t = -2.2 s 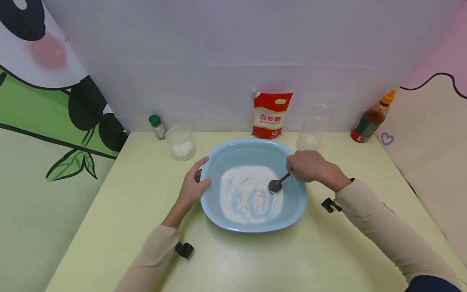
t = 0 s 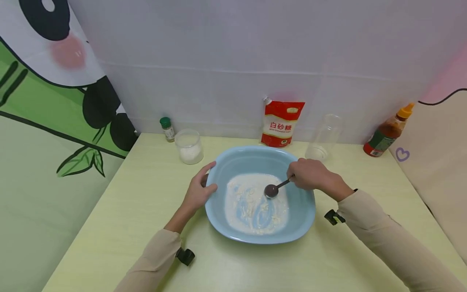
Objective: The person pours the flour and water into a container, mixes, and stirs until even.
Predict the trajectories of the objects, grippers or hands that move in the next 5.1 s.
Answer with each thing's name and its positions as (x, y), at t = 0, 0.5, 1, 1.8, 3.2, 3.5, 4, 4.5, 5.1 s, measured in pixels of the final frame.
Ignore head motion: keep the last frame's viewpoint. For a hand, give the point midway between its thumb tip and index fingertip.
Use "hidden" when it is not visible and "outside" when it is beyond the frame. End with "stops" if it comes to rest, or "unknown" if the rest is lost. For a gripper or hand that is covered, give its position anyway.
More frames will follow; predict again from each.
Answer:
dark brown round spoon: (277, 188) (256, 199) (276, 205) (259, 200) (251, 208) (276, 198) (246, 172) (241, 215) (275, 180)
right hand: (283, 182) (263, 197) (283, 195) (267, 196) (258, 197) (277, 186) (251, 171) (249, 201) (276, 173)

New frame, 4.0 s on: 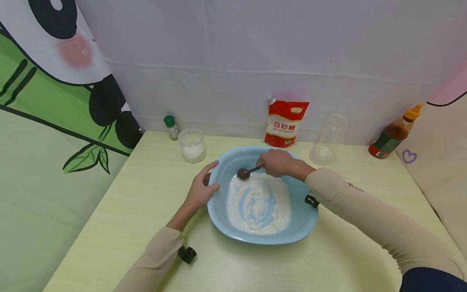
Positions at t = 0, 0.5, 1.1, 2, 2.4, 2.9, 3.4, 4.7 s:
dark brown round spoon: (249, 171) (244, 214) (278, 179) (290, 197) (267, 175) (254, 178) (270, 200) (284, 186)
right hand: (254, 170) (251, 200) (279, 173) (290, 184) (273, 174) (256, 182) (274, 197) (284, 188)

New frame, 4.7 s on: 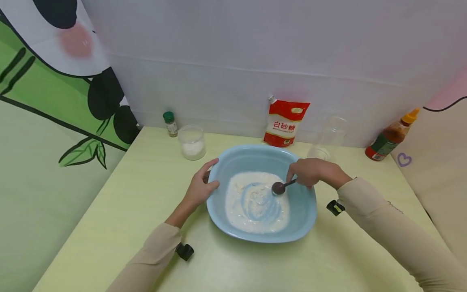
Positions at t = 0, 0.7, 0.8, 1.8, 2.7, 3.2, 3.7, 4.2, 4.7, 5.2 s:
dark brown round spoon: (284, 186) (259, 187) (259, 190) (259, 193) (267, 205) (265, 195) (267, 205) (272, 188) (261, 202) (274, 212)
right hand: (284, 187) (260, 191) (261, 194) (263, 191) (270, 199) (269, 192) (270, 203) (274, 187) (263, 201) (275, 202)

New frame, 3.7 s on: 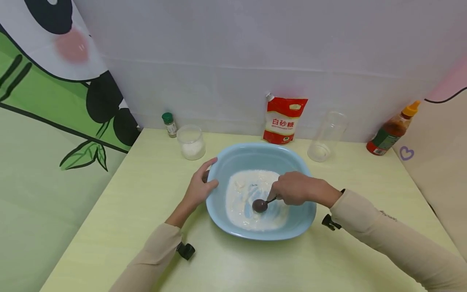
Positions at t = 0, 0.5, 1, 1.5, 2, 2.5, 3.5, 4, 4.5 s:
dark brown round spoon: (266, 204) (271, 186) (260, 200) (273, 210) (257, 209) (277, 185) (269, 175) (237, 200) (276, 175)
right hand: (269, 201) (273, 186) (262, 200) (274, 200) (261, 203) (276, 182) (267, 173) (241, 195) (272, 173)

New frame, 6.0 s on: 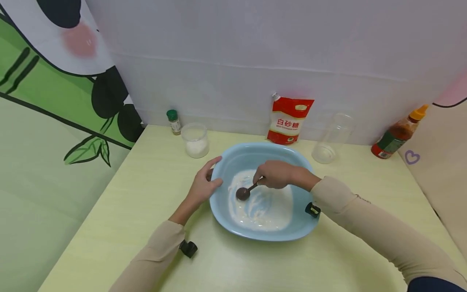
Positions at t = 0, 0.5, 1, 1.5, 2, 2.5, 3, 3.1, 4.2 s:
dark brown round spoon: (248, 191) (284, 187) (247, 179) (282, 191) (243, 178) (270, 211) (271, 167) (268, 166) (282, 174)
right hand: (252, 186) (282, 180) (252, 178) (279, 181) (248, 176) (270, 196) (272, 163) (268, 163) (284, 171)

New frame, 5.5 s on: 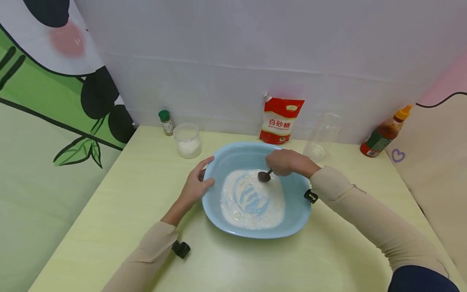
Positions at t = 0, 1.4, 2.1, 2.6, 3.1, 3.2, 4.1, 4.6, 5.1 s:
dark brown round spoon: (267, 174) (237, 188) (269, 197) (254, 170) (231, 193) (231, 203) (269, 172) (244, 199) (284, 192)
right hand: (267, 173) (241, 186) (267, 188) (257, 169) (234, 189) (235, 196) (268, 170) (247, 192) (278, 181)

